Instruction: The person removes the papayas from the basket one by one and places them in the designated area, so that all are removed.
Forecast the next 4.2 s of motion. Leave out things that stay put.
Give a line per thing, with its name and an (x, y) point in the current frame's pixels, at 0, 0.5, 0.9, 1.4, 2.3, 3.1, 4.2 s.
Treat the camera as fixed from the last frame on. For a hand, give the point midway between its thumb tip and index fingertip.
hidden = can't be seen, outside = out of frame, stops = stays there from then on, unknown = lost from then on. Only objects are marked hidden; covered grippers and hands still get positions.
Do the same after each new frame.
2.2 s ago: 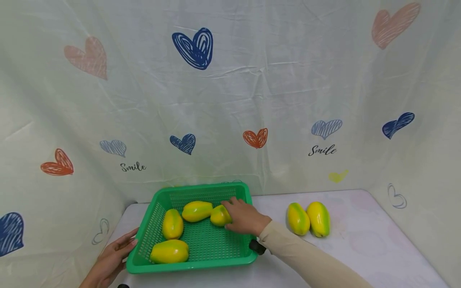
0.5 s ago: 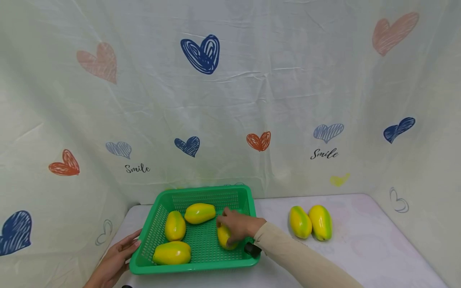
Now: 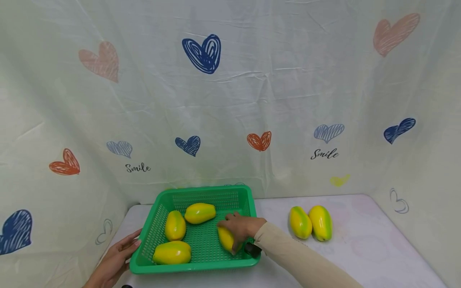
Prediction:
yellow-green papaya: (228, 238) (227, 239) (226, 236) (229, 230) (245, 223) (271, 225) (314, 234)
right hand: (221, 243) (222, 244) (219, 242) (221, 237) (236, 232) (262, 233) (307, 242)

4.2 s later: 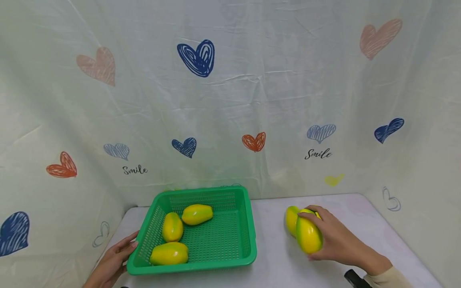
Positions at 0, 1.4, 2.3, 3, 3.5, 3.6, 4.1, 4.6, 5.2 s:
yellow-green papaya: (308, 232) (339, 234) (345, 234) (343, 231) (342, 230) (341, 230) (338, 226) (337, 224) (336, 222)
right hand: (301, 240) (332, 241) (339, 240) (338, 234) (336, 235) (336, 234) (334, 229) (333, 227) (332, 225)

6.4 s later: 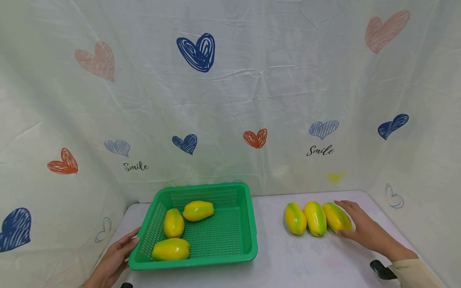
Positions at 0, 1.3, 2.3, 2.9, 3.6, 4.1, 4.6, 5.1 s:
left hand: (135, 237) (134, 237) (133, 243) (138, 230) stops
right hand: (336, 220) (304, 230) (297, 235) (283, 231) (229, 217) (206, 212) (197, 214) (194, 218)

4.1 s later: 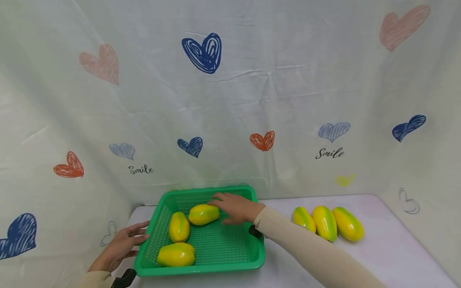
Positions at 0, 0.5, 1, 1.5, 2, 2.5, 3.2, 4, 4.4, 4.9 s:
yellow-green papaya: (204, 214) (203, 214) (203, 214) (205, 218) (210, 225) (213, 231) (213, 235) (236, 224) (254, 220) (277, 231)
right hand: (211, 217) (203, 218) (200, 221) (202, 222) (205, 231) (208, 235) (208, 239) (230, 230) (251, 226) (275, 236)

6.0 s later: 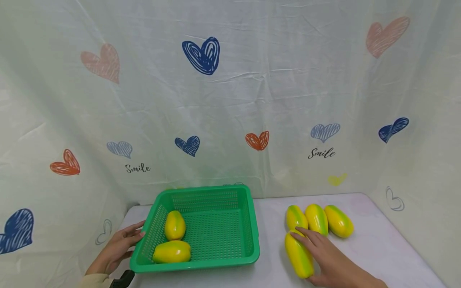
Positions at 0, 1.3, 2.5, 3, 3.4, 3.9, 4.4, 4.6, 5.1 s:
yellow-green papaya: (300, 254) (311, 261) (310, 258) (308, 256) (308, 256) (300, 257) stops
right hand: (298, 258) (307, 268) (307, 265) (306, 263) (305, 263) (304, 264) (302, 264) (299, 263) (277, 251)

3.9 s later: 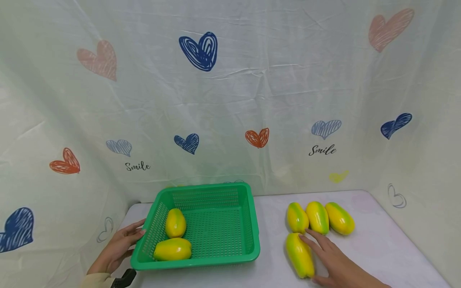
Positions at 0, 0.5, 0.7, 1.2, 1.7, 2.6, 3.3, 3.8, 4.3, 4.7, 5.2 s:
right hand: (304, 262) (302, 262) (299, 260) (277, 249) (255, 240) (218, 235) (199, 236) (189, 238) (179, 249) (174, 256) (176, 258)

